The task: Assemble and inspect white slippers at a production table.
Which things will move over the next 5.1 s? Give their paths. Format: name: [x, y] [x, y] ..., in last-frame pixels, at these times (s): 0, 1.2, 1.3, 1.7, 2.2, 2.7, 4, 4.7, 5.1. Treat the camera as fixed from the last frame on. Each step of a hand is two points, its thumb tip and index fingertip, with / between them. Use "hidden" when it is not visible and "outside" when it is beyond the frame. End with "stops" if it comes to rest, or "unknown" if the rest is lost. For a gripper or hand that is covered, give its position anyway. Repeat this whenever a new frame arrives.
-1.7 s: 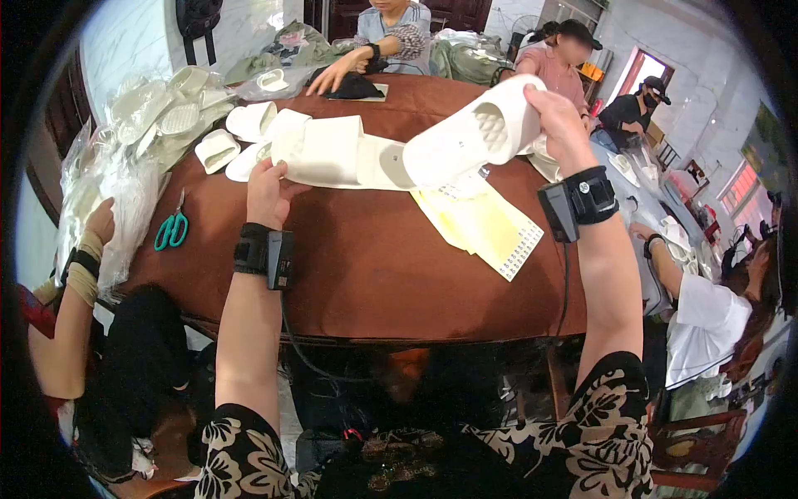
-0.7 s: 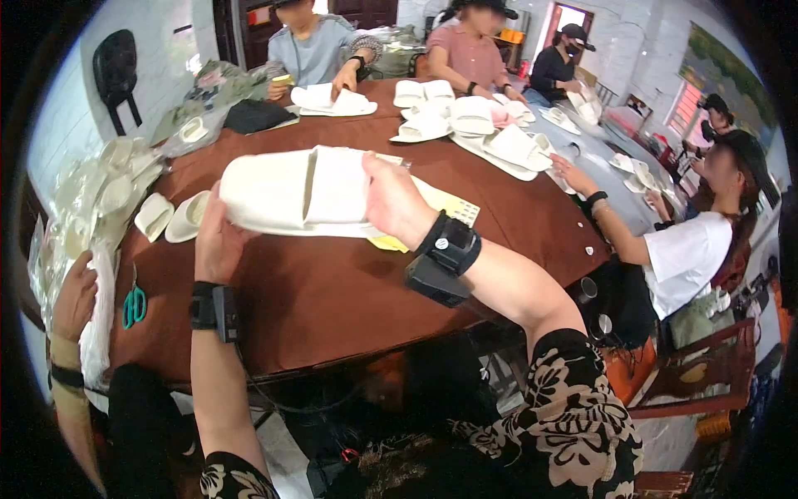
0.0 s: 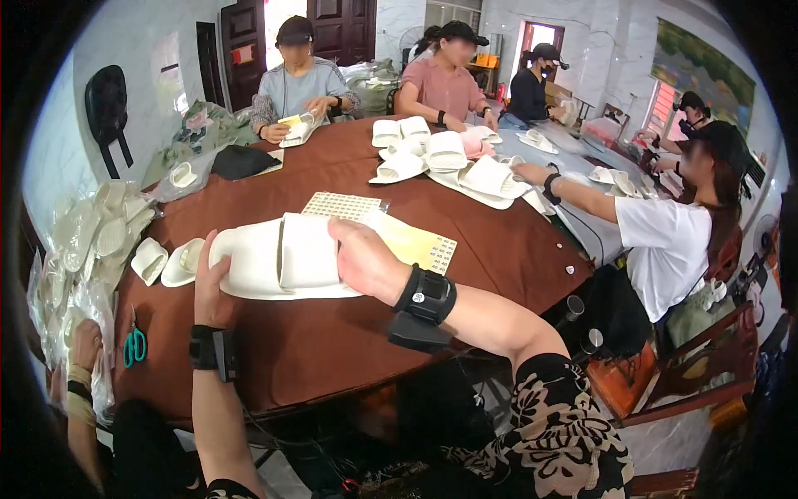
white slipper: [259, 261] [337, 213] [373, 202] [462, 197] [462, 186] stops
white slipper: [314, 254] [394, 212] [427, 206] [494, 207] [492, 184] [482, 195] stops
left hand: [226, 257]/[220, 232] [215, 247]/[228, 236] [213, 249]/[226, 241] [210, 256]/[217, 248] [189, 267]/[189, 260] [178, 271]/[181, 270] [180, 266]/[184, 267] [190, 270]/[191, 271] [176, 245]/[172, 238]
right hand: [329, 216]/[312, 223] [437, 217]/[423, 213] [468, 210]/[453, 206] [517, 218]/[506, 214] [500, 204]/[497, 195] [507, 184]/[505, 169] [483, 494]/[444, 488] [481, 377]/[445, 345] [386, 168]/[364, 143]

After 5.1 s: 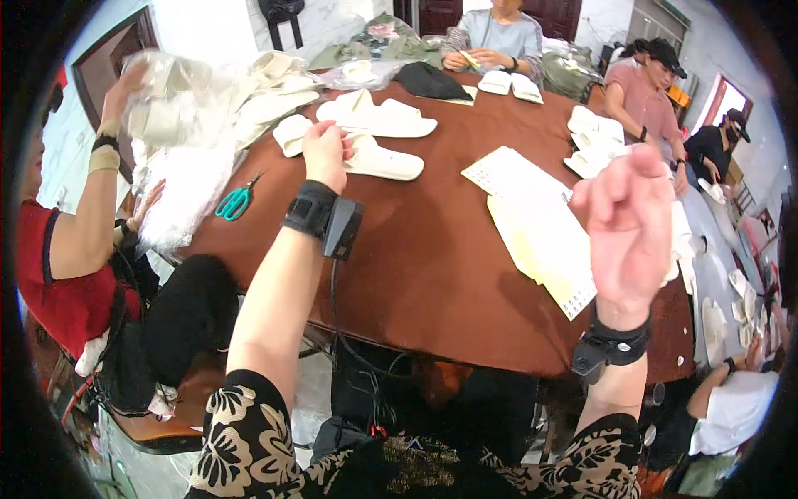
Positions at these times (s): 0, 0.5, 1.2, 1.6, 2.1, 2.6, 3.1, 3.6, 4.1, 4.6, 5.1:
white slipper: [291, 133] [291, 133] [296, 136] [301, 134] [307, 153] [293, 137] [434, 242] [428, 235] stops
white slipper: [374, 158] [374, 158] [374, 158] [374, 158] [374, 158] [374, 158] [374, 158] [374, 158] [411, 168] [401, 189] [387, 196]
left hand: [338, 132]/[335, 123] [282, 134]/[279, 136] [295, 152]/[276, 150] [302, 151]/[282, 125] [306, 159]/[288, 131] [280, 140]/[263, 112] [362, 246]/[424, 224] [397, 214]/[403, 197] [395, 215]/[373, 202] [394, 225]/[380, 218] [370, 245]/[367, 221]
right hand: [640, 180]/[630, 140] [529, 211]/[518, 199] [508, 231]/[496, 225] [507, 230]/[496, 224] [502, 232]/[490, 227] [503, 224]/[491, 221] [517, 208]/[506, 201] [512, 212]/[501, 206] [502, 222]/[491, 217] [495, 226]/[485, 223] [496, 223]/[486, 220]

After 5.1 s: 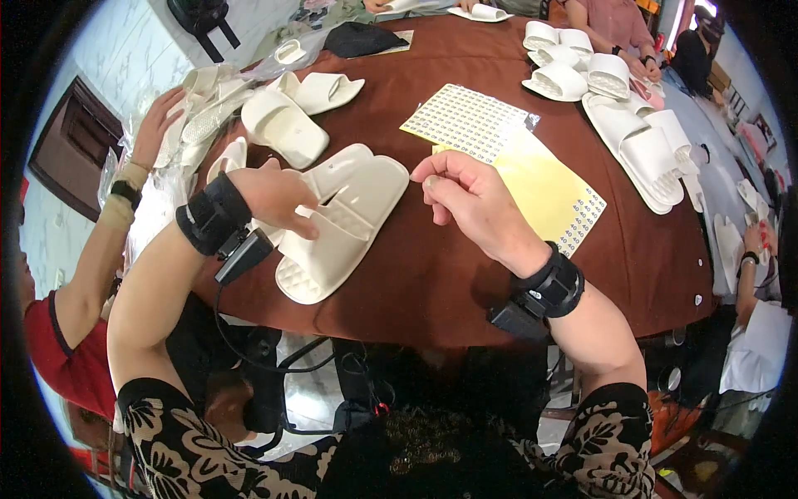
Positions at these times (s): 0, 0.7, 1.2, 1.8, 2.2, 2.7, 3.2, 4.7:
white slipper: [343, 231] [288, 283] [369, 118] [413, 251] [413, 251] [401, 222] [404, 222] [408, 221]
white slipper: [318, 182] [350, 214] [464, 236] [467, 181] stops
left hand: [311, 240]/[308, 213] [313, 218]/[303, 225] [298, 162]/[366, 138] [387, 133]/[429, 151] [341, 148]/[346, 138] [357, 160]/[356, 151] [364, 165]/[365, 158] [363, 166]/[361, 153]
right hand: [431, 183]/[418, 183] [612, 116]/[586, 93] [572, 263]/[557, 200] [499, 118]/[493, 107] [568, 161]/[555, 140] [597, 175]/[587, 162] [582, 187]/[584, 177] [595, 182]/[581, 168]

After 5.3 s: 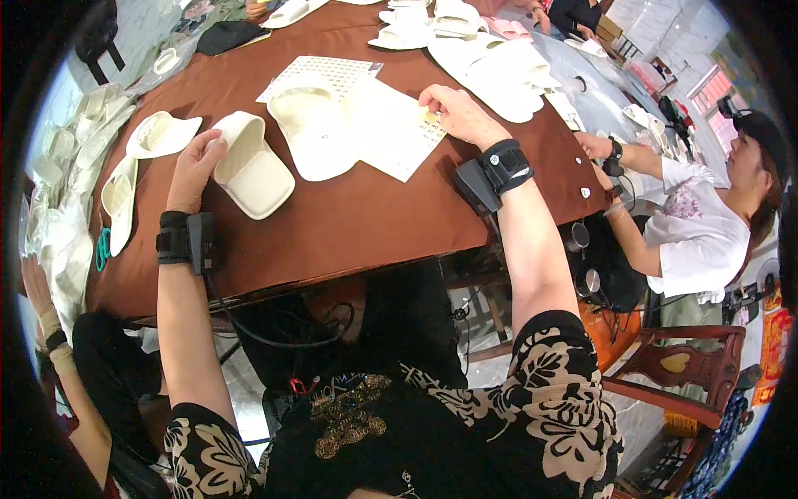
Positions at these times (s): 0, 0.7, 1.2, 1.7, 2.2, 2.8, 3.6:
white slipper: [252, 165] [249, 165] [238, 168] [231, 176] [231, 180] [229, 175] [226, 169]
right hand: [439, 112]/[426, 102] [446, 109]/[438, 99] [422, 95]/[396, 83] [254, 151]/[246, 159] [259, 168]/[243, 175] [263, 157]/[247, 170] [269, 175]/[246, 182]

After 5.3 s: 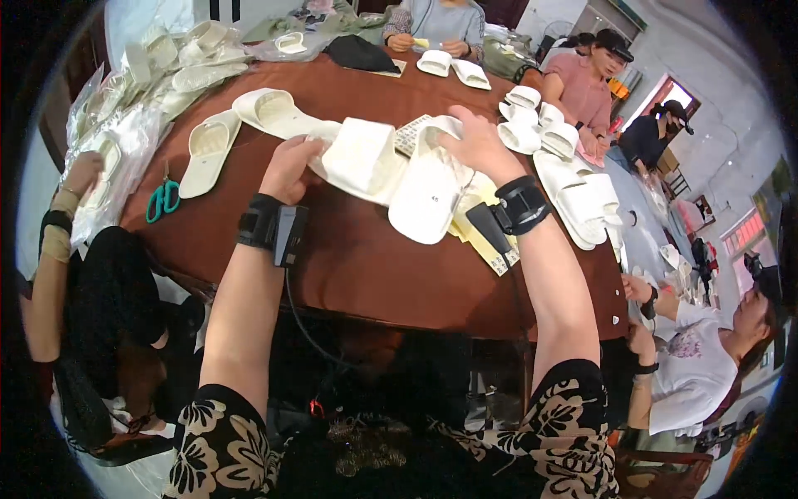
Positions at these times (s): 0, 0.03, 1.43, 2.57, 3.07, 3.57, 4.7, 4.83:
white slipper: [359, 162] [360, 156] [377, 141] [546, 171] stops
white slipper: [430, 181] [432, 180] [440, 154] [556, 148] stops
white slipper: [209, 153] [209, 153] [209, 153] [209, 153] [209, 153] [231, 140] [369, 207] [369, 207]
left hand: [325, 144]/[332, 143] [322, 141]/[329, 138] [328, 133]/[341, 127] [337, 142]/[346, 143] [287, 125]/[281, 119] [257, 117]/[251, 126] [374, 105]/[382, 111] [353, 111]/[361, 114]
right hand: [439, 144]/[452, 114] [442, 140]/[458, 112] [454, 153]/[451, 157] [569, 170]/[567, 164] [534, 176]/[529, 162] [541, 198]/[536, 191] unknown

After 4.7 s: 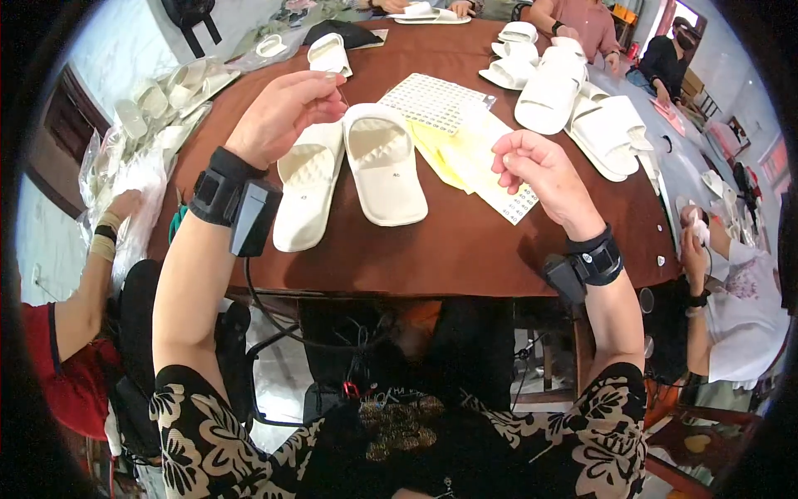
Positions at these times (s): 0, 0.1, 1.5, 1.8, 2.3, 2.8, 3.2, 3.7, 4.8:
white slipper: [308, 185] [308, 185] [308, 185] [327, 184] [352, 184] [355, 184] [361, 187] hidden [329, 188]
left hand: [327, 81]/[342, 84] [315, 93]/[328, 93] [287, 161]/[291, 164] [292, 161]/[287, 142] [333, 182]/[309, 131] stops

